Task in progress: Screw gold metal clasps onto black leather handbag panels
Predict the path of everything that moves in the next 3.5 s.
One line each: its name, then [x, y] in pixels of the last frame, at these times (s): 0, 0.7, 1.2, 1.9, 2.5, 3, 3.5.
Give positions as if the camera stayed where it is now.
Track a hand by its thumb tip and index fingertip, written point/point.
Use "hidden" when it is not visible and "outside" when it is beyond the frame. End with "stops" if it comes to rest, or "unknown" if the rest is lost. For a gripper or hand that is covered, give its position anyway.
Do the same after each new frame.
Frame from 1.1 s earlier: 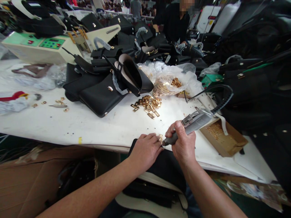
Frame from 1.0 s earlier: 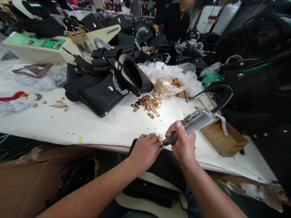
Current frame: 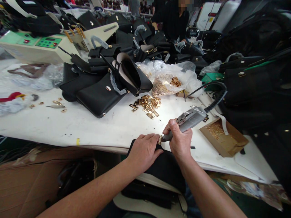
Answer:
grey electric screwdriver: [186, 123] [174, 124] [184, 120] [174, 125] [180, 130] stops
black leather handbag with beige lining: [155, 178] [154, 178] [154, 179] [154, 185] [154, 217] outside outside
gold metal clasp: [160, 140] [160, 140] [159, 140] [160, 143] [159, 160] [179, 188] hidden
left hand: [161, 151]/[160, 143] [161, 151]/[161, 139] [159, 150]/[161, 136] [158, 153]/[157, 147] [158, 163]/[159, 161] unknown
right hand: [170, 121]/[169, 129] [158, 126]/[161, 133] [175, 118]/[170, 128] [169, 134]/[168, 127] [167, 164]/[164, 165] unknown

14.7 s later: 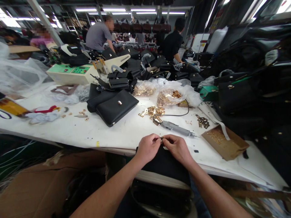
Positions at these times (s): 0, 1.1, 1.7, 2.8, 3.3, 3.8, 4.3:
black leather handbag with beige lining: [161, 179] [162, 179] [162, 181] [167, 161] [165, 182] stops
left hand: [159, 140]/[162, 142] [161, 140]/[162, 142] [158, 147]/[162, 143] [160, 152]/[160, 152] [162, 155]/[165, 152] stops
right hand: [164, 140]/[161, 141] [166, 146]/[163, 137] [165, 146]/[162, 139] [165, 148]/[162, 145] [166, 146]/[165, 141] [166, 143]/[166, 143] [167, 140]/[166, 143]

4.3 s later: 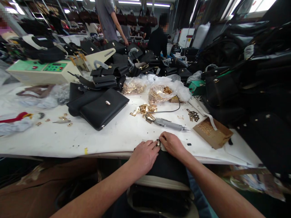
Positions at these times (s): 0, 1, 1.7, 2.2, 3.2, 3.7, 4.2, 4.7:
black leather handbag with beige lining: [161, 180] [166, 159] [165, 170] [163, 177] [163, 177] [164, 176] [164, 174] [167, 162]
metal clasp backing plate: hidden [189, 109] [180, 121] [159, 138] [159, 141] stops
left hand: [158, 154]/[161, 149] [151, 151]/[159, 147] [157, 153]/[162, 148] [158, 153]/[162, 149] stops
right hand: [161, 137]/[161, 140] [193, 120]/[189, 114] [181, 120]/[179, 121] [160, 136]/[159, 138] [160, 140]/[158, 141] stops

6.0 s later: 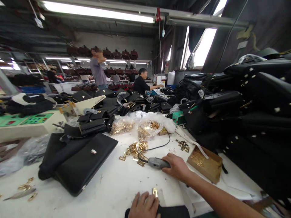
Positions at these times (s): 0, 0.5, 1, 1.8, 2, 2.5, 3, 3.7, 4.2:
grey electric screwdriver: [164, 164] [180, 136] [186, 133] [176, 166] [175, 168] [175, 170] [175, 170] [172, 162] [167, 164]
right hand: [166, 169]/[163, 163] [179, 139]/[176, 140] [177, 129]/[179, 133] [169, 162]/[172, 167] [167, 165]/[170, 169] [167, 167]/[169, 171] [167, 168]/[170, 173] [162, 161]/[164, 164] [155, 167]/[157, 171]

